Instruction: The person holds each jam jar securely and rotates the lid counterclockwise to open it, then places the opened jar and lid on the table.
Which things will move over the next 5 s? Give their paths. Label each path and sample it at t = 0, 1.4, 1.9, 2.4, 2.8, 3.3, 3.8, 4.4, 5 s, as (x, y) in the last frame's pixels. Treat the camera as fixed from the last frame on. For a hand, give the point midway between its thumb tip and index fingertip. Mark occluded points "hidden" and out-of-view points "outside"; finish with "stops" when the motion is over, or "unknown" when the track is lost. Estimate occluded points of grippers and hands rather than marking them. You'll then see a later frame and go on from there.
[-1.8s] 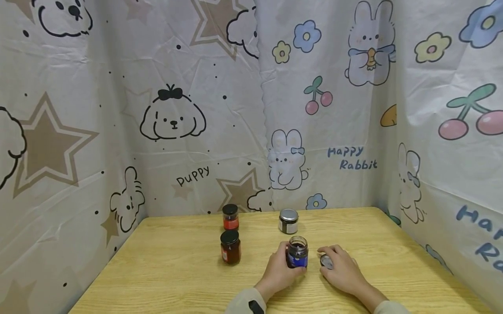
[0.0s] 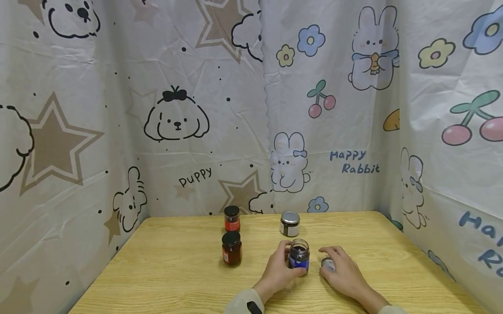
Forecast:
left hand: (299, 253) (297, 247) (298, 244) (297, 241) (296, 239) (294, 237) (291, 233) (285, 229) (271, 224)
right hand: (317, 255) (318, 248) (317, 245) (317, 242) (316, 242) (314, 241) (308, 239) (299, 234) (291, 231)

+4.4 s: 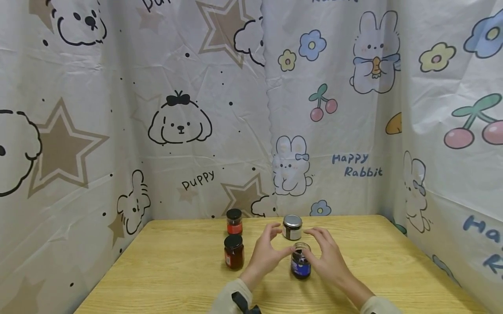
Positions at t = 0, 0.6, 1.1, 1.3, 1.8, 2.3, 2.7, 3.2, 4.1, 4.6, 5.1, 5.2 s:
left hand: (287, 232) (273, 226) (263, 223) (259, 220) (235, 219) (225, 230) (232, 246) (237, 249) (239, 249) stops
right hand: (301, 237) (293, 234) (289, 231) (288, 231) (284, 230) (277, 229) (276, 230) (275, 230) (270, 234) (264, 248) stops

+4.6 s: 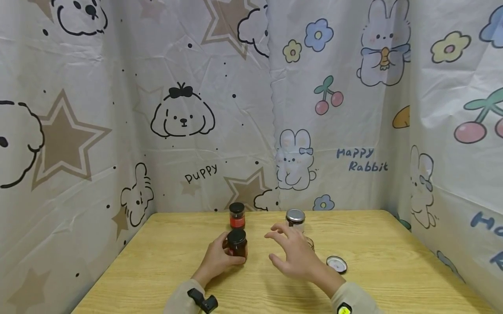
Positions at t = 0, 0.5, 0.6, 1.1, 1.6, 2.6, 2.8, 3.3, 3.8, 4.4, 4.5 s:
dark red jam jar with black lid: (237, 245) (239, 244) (240, 244) (244, 241) (247, 238) (262, 240) stops
left hand: (242, 243) (243, 241) (243, 241) (247, 240) (250, 239) (263, 240) stops
right hand: (266, 243) (267, 243) (267, 242) (269, 237) (274, 229) (279, 220) (276, 222) (271, 228) stops

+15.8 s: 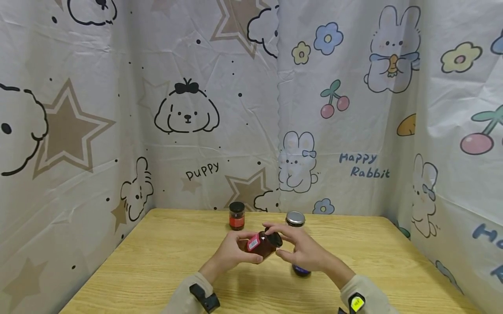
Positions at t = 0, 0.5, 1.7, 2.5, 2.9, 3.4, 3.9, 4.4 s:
right hand: (270, 241) (266, 229) (269, 234) (266, 234) (266, 229) (266, 232) stops

